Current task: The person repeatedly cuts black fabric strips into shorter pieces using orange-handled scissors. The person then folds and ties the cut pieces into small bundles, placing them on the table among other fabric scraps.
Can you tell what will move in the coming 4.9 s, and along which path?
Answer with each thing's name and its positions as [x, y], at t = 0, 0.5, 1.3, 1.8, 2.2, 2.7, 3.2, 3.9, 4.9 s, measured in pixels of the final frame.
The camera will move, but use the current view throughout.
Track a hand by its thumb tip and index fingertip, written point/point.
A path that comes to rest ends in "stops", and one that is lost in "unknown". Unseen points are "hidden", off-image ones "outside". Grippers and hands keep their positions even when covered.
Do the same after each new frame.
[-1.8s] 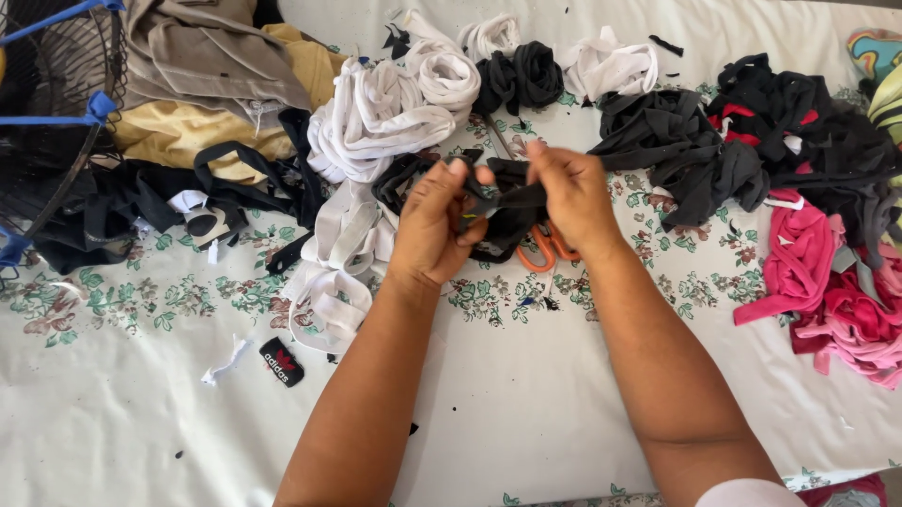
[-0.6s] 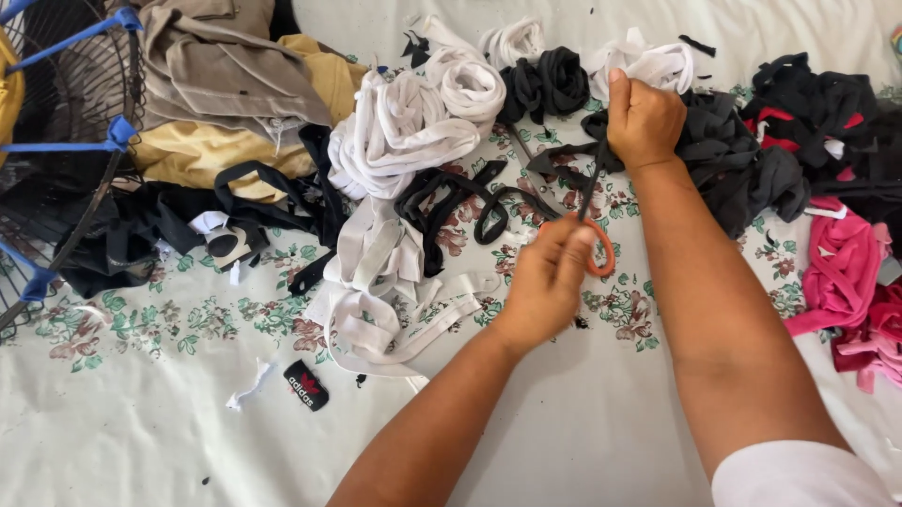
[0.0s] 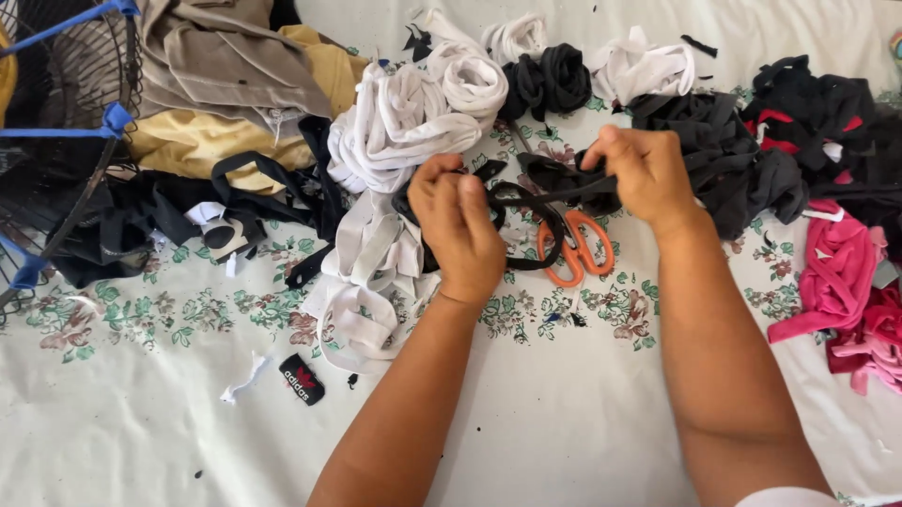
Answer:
long black fabric strip: [543, 200] [545, 219] [562, 205] [609, 229] [610, 233] [563, 201] [535, 226] [629, 241] [642, 238]
left hand: [464, 175]/[474, 178] [526, 190]/[539, 204] [432, 163]/[443, 190] [586, 258]/[579, 270] [579, 268]/[581, 288] [480, 196]/[478, 200] [501, 209]/[515, 223] [645, 308]/[622, 304] [683, 322]/[655, 328]
right hand: [610, 128]/[593, 160] [553, 159]/[546, 183] [784, 101]/[749, 149] [751, 40]/[717, 94] [817, 24]/[768, 69] [890, 38]/[827, 70] [511, 206]/[519, 205] [686, 118]/[690, 112] [672, 111]/[678, 93]

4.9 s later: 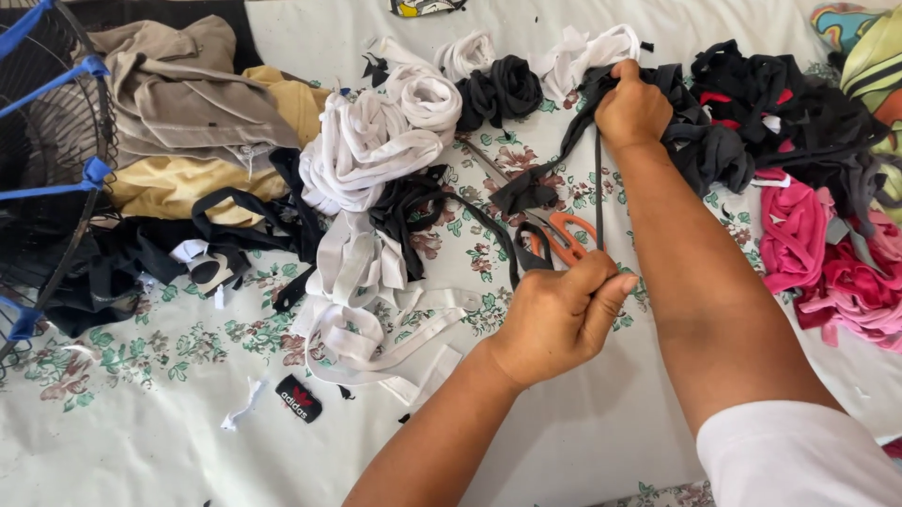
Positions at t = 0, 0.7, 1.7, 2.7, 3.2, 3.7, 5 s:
long black fabric strip: [598, 211] [500, 156] [496, 241] [575, 209] [572, 202] [558, 196] [471, 188]
left hand: [628, 278]/[607, 288] [438, 188]/[431, 196] [465, 185]/[477, 202] [577, 248]/[567, 262] [565, 237]/[564, 258] [538, 229]/[532, 241] [355, 176]/[380, 200]
right hand: [615, 91]/[618, 73] [622, 68]/[641, 50] [464, 167]/[453, 132] [661, 70]/[640, 111] [612, 71]/[599, 107] [647, 66]/[615, 102] [570, 154]/[561, 153]

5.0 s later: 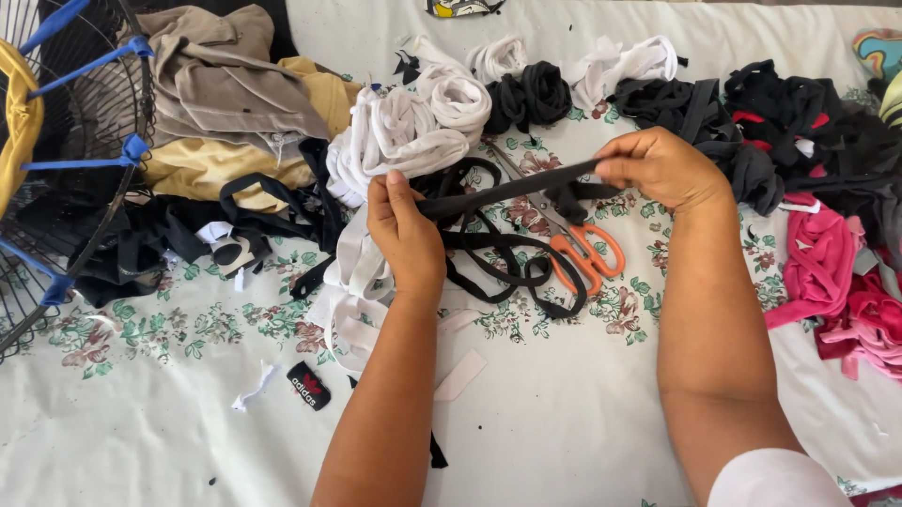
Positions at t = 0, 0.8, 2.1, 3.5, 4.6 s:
long black fabric strip: [500, 194] [510, 195] [549, 262] [501, 188] [503, 197]
left hand: [391, 174]/[413, 200] [455, 167]/[464, 197] [535, 202]/[523, 205] [419, 172]/[431, 191] [401, 159]/[423, 194]
right hand: [600, 169]/[591, 166] [689, 90]/[666, 109] [532, 201]/[517, 196] [616, 138]/[607, 130] [657, 102]/[652, 93]

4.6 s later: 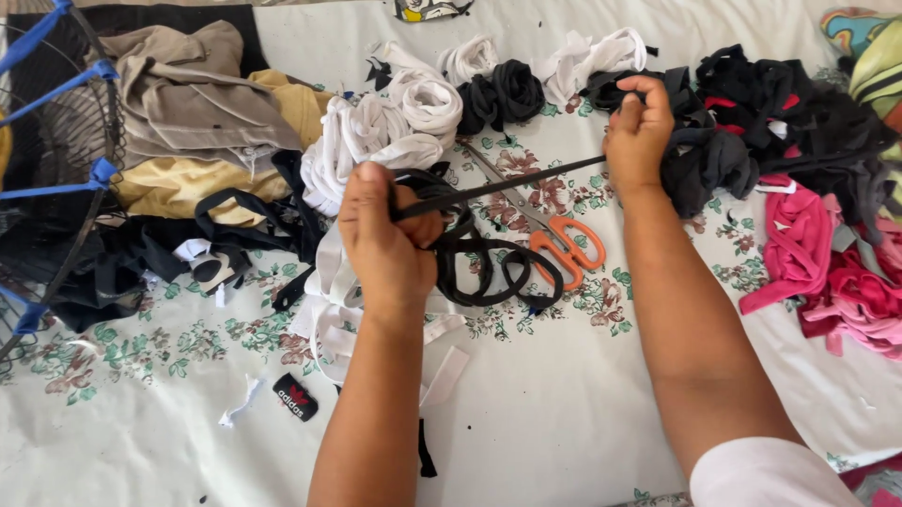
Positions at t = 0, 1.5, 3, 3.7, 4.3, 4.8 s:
long black fabric strip: [479, 197] [473, 225] [462, 232] [460, 234] [450, 230] [472, 206]
left hand: [368, 166]/[392, 199] [455, 185]/[456, 193] [450, 201]/[451, 189] [448, 200]/[455, 184] [400, 182]/[402, 176] [316, 182]/[323, 182]
right hand: [627, 95]/[622, 86] [475, 169]/[479, 165] [464, 195]/[469, 189] [461, 194]/[465, 189] [460, 193]/[466, 189] [532, 156]/[530, 150]

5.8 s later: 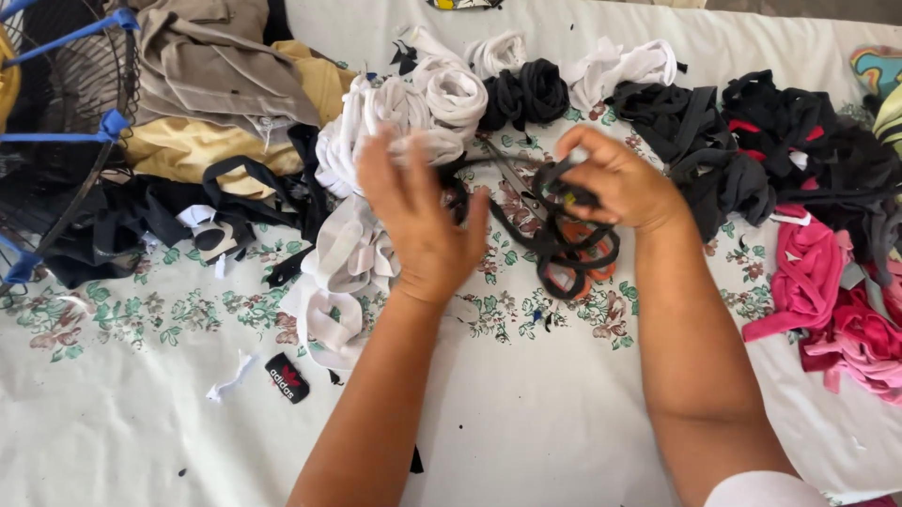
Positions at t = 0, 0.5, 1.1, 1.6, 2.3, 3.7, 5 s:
long black fabric strip: [547, 218] [523, 213] [536, 222] [525, 210] [518, 207] [495, 174] [482, 168]
left hand: [476, 186]/[417, 133] [381, 164]/[379, 158] [513, 215]/[512, 200] [422, 173]/[370, 139] [484, 212]/[486, 139] [441, 182]/[459, 183] [372, 169]/[378, 178]
right hand: [566, 171]/[564, 163] [582, 165]/[580, 163] [544, 191]/[538, 189] [580, 165]/[579, 162] [551, 189]/[546, 180] [619, 130]/[618, 128] [603, 138]/[598, 135]

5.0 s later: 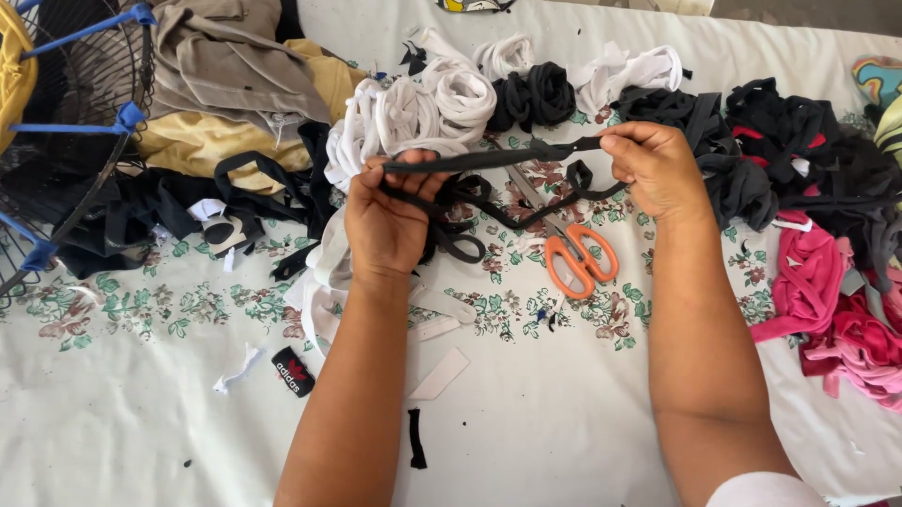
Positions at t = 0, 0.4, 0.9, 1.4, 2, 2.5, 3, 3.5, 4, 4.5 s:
long black fabric strip: [486, 169] [510, 198] [512, 199] [514, 206] [510, 196] [492, 198] [491, 196] [495, 203] [491, 191] [500, 197]
left hand: [377, 169]/[383, 178] [514, 214]/[497, 197] [503, 208]/[498, 198] [499, 204]/[498, 190] [482, 195]/[479, 190] [493, 196]/[484, 193] [484, 191]/[475, 195] [488, 194]/[483, 186] [464, 189]/[456, 174] [478, 194]/[462, 177]
right hand: [606, 141]/[601, 139] [565, 145]/[562, 146] [552, 186]/[539, 173] [528, 198]/[514, 185] [534, 174]/[529, 175] [501, 188]/[498, 176] [513, 176]/[506, 177] [501, 179]/[504, 170] [527, 170]/[521, 174] [566, 158]/[560, 152]

